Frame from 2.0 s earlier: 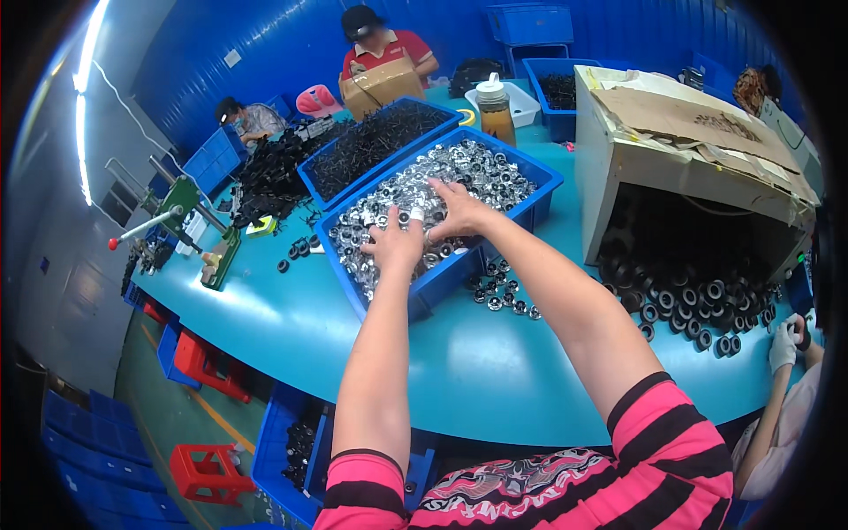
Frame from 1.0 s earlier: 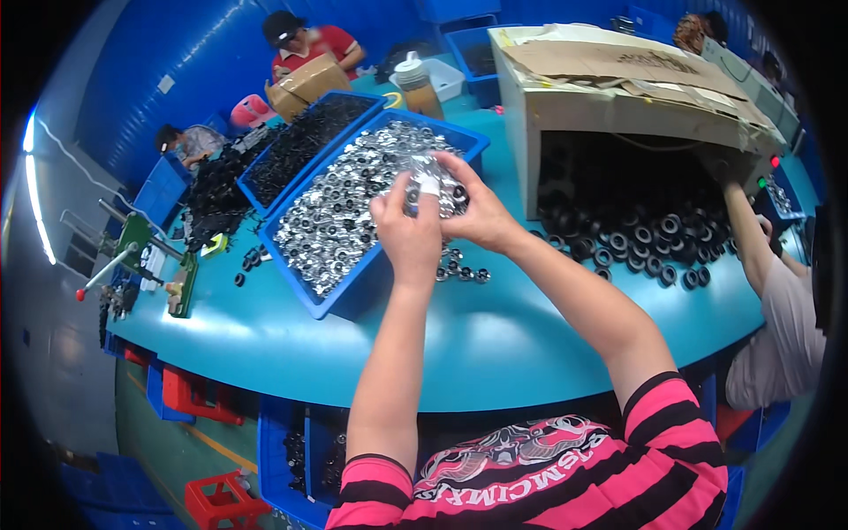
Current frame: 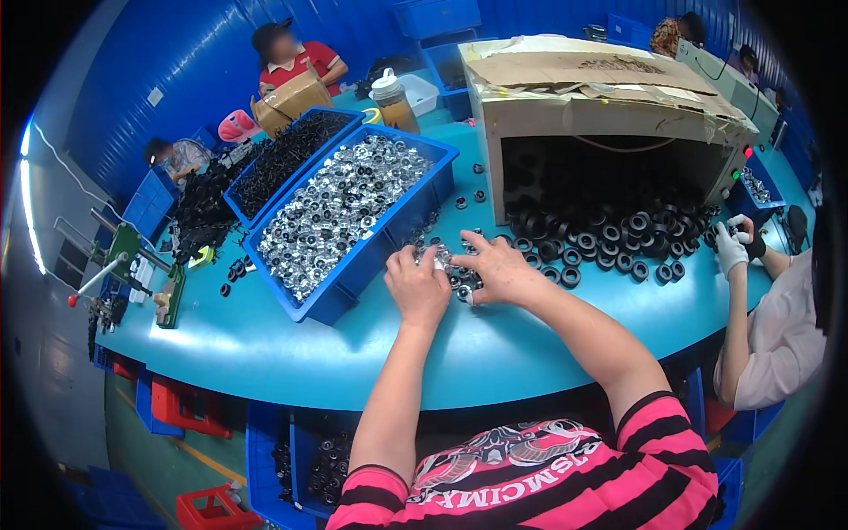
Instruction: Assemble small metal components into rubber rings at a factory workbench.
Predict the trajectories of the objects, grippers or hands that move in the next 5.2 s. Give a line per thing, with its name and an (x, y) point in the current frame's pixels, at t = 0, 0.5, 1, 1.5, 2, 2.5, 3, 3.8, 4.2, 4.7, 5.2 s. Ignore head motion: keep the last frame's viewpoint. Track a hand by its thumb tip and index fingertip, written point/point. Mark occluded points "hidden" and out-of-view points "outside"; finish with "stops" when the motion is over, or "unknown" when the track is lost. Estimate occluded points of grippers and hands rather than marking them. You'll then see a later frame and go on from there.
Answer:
second handful of chrome hubs: hidden (349, 200) (339, 197) (340, 180) (447, 237) (449, 265) hidden hidden hidden hidden hidden
small chrome hub: hidden hidden hidden hidden hidden (633, 289) (633, 289) (633, 289) (642, 292) (649, 295) (590, 293)
left hand: (434, 269)/(432, 250) (324, 219)/(300, 213) (332, 196)/(316, 201) (327, 178)/(318, 178) (435, 237)/(422, 223) (428, 262)/(420, 251) (384, 275)/(384, 265) (394, 273)/(395, 262) (377, 278)/(375, 267) (360, 327)/(349, 315) (371, 322)/(356, 308)
right hand: (478, 295)/(459, 261) (379, 216)/(371, 172) (346, 228)/(338, 178) (343, 212)/(328, 162) (444, 272)/(438, 214) (459, 287)/(448, 244) (461, 194)/(470, 172) (456, 223)/(453, 213) (581, 281)/(572, 265) (645, 303)/(654, 285) (589, 298)/(590, 283)

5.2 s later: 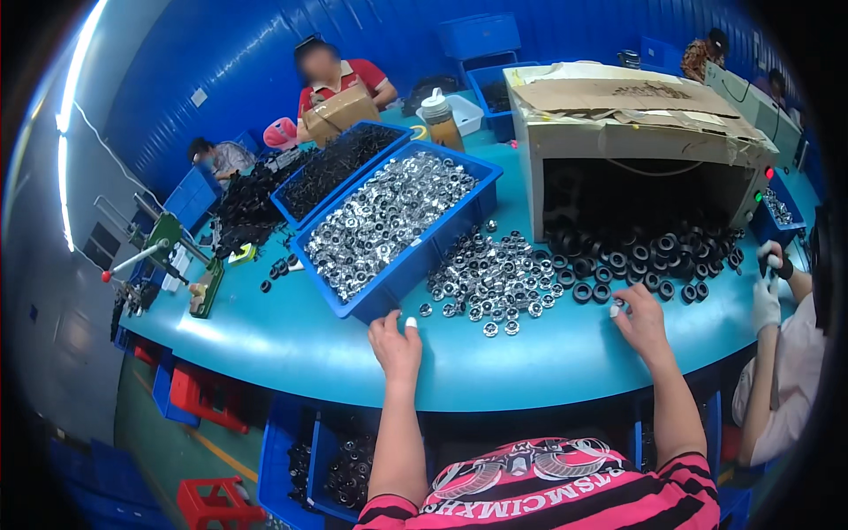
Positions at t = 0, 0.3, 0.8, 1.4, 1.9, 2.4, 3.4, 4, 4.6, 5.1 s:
small chrome hub: (619, 305) (560, 302) (488, 302) (447, 307) (458, 308) (453, 311) (460, 313) (466, 311) hidden hidden
black rubber ring: hidden hidden hidden hidden hidden (531, 246) (471, 338) (473, 337) (452, 326) (452, 327)
left hand: (410, 327)/(397, 312) (419, 325)/(404, 306) (478, 319)/(478, 302) (444, 308)/(454, 302) (445, 311)/(457, 311) (436, 311)/(460, 310) (450, 308)/(480, 314) (451, 307)/(485, 315) (425, 310)/(458, 308) (426, 309)/(452, 312)
right hand: (618, 314)/(619, 300) (566, 313)/(564, 299) (511, 327)/(501, 297) (536, 244)/(529, 235) (552, 248)/(551, 242) (539, 252)/(539, 245) (478, 323)/(475, 314) (482, 322)/(474, 310) (487, 309)/(488, 296) (485, 313)/(485, 300)

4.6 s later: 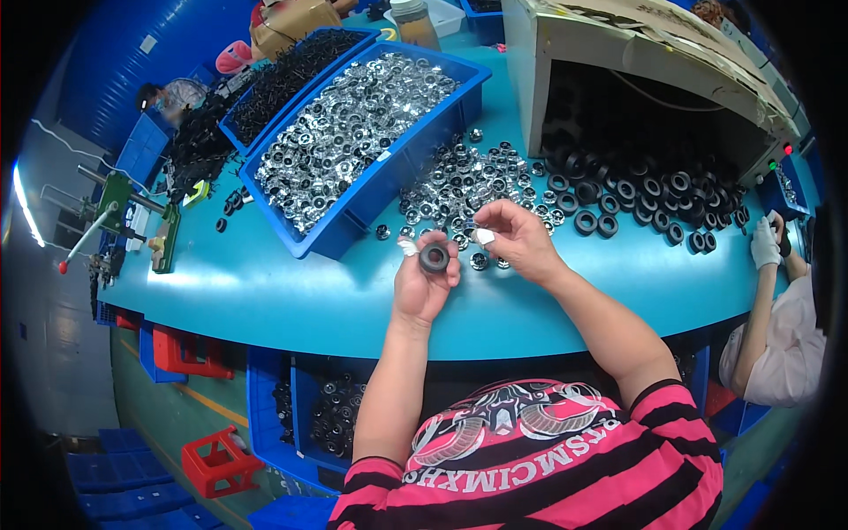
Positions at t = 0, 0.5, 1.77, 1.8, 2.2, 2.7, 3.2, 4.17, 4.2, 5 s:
black rubber ring: (433, 258) (433, 261) (449, 244) (449, 244) (453, 248) (452, 244) (448, 246) (404, 264) (404, 264) (453, 246)
small chrome hub: hidden (477, 237) (460, 240) (461, 240) (457, 249) (449, 248) (444, 249) hidden hidden hidden
small chrome hub: hidden hidden hidden hidden hidden hidden hidden (473, 244) (473, 244) (452, 251)
left hand: (399, 239)/(440, 236) (400, 239)/(433, 242) (430, 244)/(456, 230) (431, 244)/(457, 230) (435, 245)/(459, 234) (444, 248)/(455, 233) (441, 245)/(453, 236) (388, 269)/(405, 235) (389, 269)/(404, 235) (454, 250)/(447, 224)
right hand: (477, 238)/(476, 222) (474, 243)/(474, 227) (472, 254)/(473, 242) (472, 256)/(472, 244) (473, 263)/(468, 255) (473, 262)/(469, 240) (474, 256)/(462, 238) (473, 247)/(466, 232) (472, 248)/(466, 233) (468, 259)/(459, 234)

